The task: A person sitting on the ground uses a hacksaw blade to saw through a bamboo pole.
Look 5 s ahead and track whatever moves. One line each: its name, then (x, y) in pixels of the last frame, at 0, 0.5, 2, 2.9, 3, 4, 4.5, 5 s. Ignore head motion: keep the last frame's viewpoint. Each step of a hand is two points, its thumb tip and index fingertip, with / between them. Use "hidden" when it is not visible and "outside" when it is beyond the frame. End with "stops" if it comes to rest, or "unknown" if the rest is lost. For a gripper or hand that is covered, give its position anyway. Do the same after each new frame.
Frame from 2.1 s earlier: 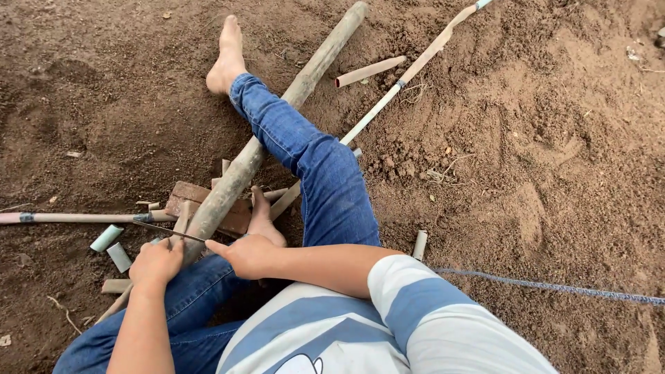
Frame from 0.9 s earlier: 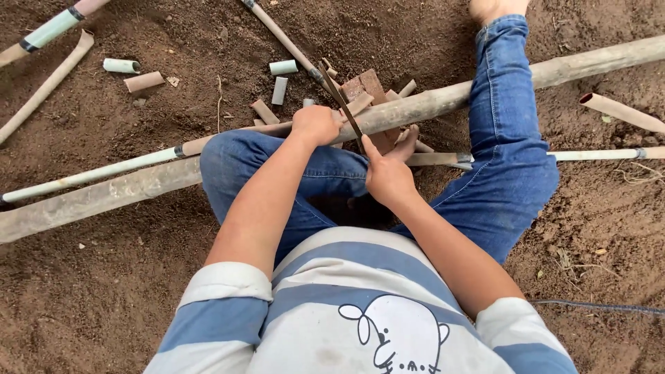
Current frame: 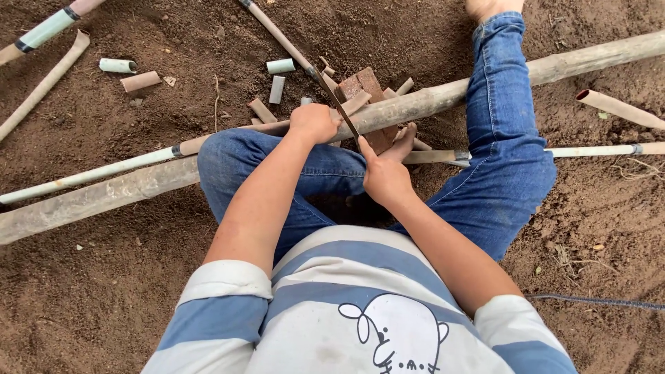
hacksaw blade with dark handle: (341, 109) (343, 114) (336, 102) (342, 112) (343, 116) (330, 96) stops
right hand: (373, 167)/(365, 137) (372, 170)/(364, 140) (370, 161)/(359, 129) (374, 172)/(363, 142) (377, 175)/(366, 145) (362, 155)/(357, 130) stops

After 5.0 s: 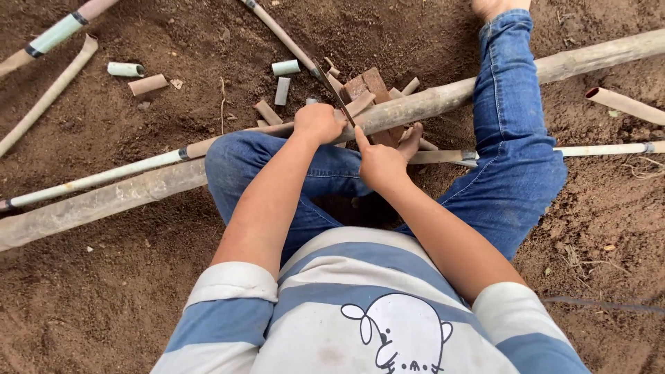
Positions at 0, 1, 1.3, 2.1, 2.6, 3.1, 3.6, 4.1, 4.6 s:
hacksaw blade with dark handle: (337, 96) (352, 116) (337, 97) (352, 119) (346, 111) (340, 103) (340, 102) (351, 118) (357, 129)
right hand: (372, 155)/(362, 130) (384, 173)/(374, 143) (370, 157)/(360, 126) (384, 176)/(373, 145) (378, 169)/(368, 141) (372, 162)/(364, 133) (373, 160)/(365, 130) (383, 177)/(373, 147) (387, 183)/(378, 155)

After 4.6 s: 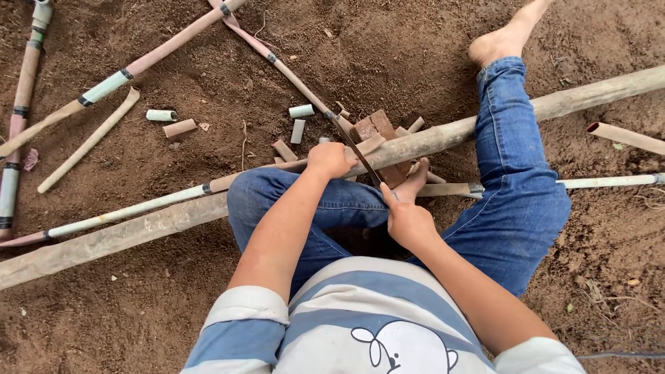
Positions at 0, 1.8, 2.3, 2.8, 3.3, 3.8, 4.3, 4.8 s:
hacksaw blade with dark handle: (363, 159) (356, 151) (345, 137) (342, 128) (348, 134) (351, 143) (370, 155) (374, 156)
long pink and pale blue taped pipe: (206, 189) (204, 186) (204, 188) (204, 186) (205, 186) (202, 185) (213, 182) (216, 179)
left hand: (349, 160)/(341, 158) (349, 154)/(339, 158) (347, 156)/(338, 157) (347, 156)/(337, 156) (349, 155)/(339, 154) (348, 158)/(339, 153) (360, 154)/(349, 151) (362, 156)/(346, 150)
right hand: (394, 209)/(384, 183) (389, 204)/(377, 176) (378, 189)/(364, 158) (377, 181)/(366, 155) (379, 187)/(371, 160) (385, 199)/(374, 168) (389, 203)/(386, 180) (396, 206)/(391, 180)

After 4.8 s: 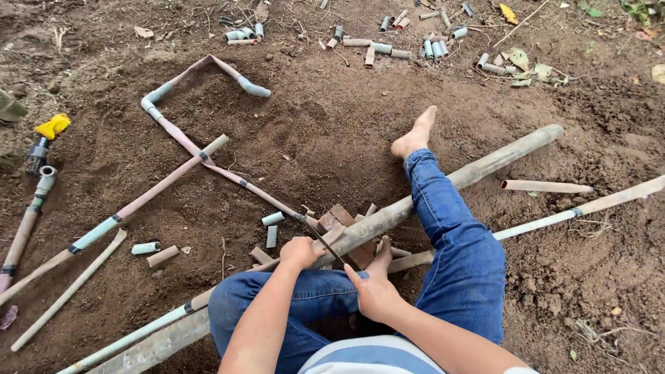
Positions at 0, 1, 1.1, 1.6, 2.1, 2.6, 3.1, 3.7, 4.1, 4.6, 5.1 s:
hacksaw blade with dark handle: (328, 247) (321, 236) (323, 238) (332, 239) (330, 223) (335, 226) (334, 231) (317, 232) (325, 232) (333, 200) (324, 222)
long pink and pale blue taped pipe: (189, 308) (195, 305) (194, 301) (201, 305) (209, 293) (211, 298) (207, 298) (188, 306) (190, 305) (194, 301) (193, 299)
left hand: (324, 253)/(309, 252) (327, 252)/(313, 252) (327, 251)/(313, 251) (332, 249)/(318, 248) (338, 236)/(323, 238) (334, 235)/(324, 239) (330, 235)/(323, 238) (316, 239)/(308, 241) (313, 239)/(309, 241) (322, 240)/(314, 225) (316, 235)/(313, 244)
right hand: (359, 287)/(348, 264) (356, 278)/(345, 254) (358, 282)/(346, 257) (366, 279)/(353, 256) (370, 263)/(356, 240) (377, 265)/(361, 240) (377, 270)/(357, 241) (361, 272)/(344, 248) (364, 266)/(351, 242) (366, 252)/(364, 234) (362, 263)/(356, 239)

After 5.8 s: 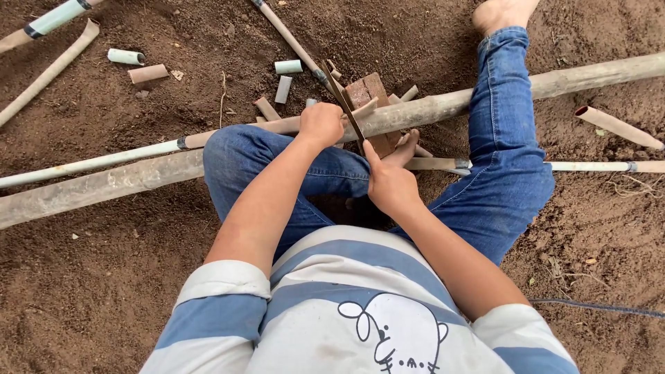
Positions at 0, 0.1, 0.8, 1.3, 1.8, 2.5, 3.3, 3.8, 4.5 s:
hacksaw blade with dark handle: (346, 108) (350, 116) (344, 104) (333, 91) (343, 111) (337, 97) (353, 124) (341, 111) (349, 115)
right hand: (377, 169)/(367, 136) (380, 176)/(370, 146) (376, 169)/(366, 134) (368, 156)/(357, 123) (377, 172)/(365, 137) (367, 158)/(356, 130) (385, 187)/(377, 160) (377, 171)/(362, 136) (386, 173)/(378, 134)

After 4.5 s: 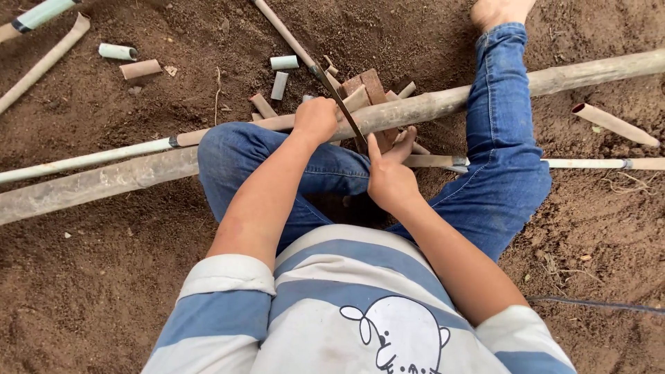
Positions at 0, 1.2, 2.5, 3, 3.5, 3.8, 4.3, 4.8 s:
hacksaw blade with dark handle: (345, 111) (345, 115) (345, 118) (357, 133) (339, 111) (363, 146) (342, 116) (346, 119)
right hand: (381, 171)/(374, 131) (377, 174)/(368, 140) (378, 180)/(375, 157) (391, 187)/(386, 158) (370, 164)/(364, 132) (400, 208)/(396, 178) (375, 171)/(366, 140) (374, 170)/(369, 141)

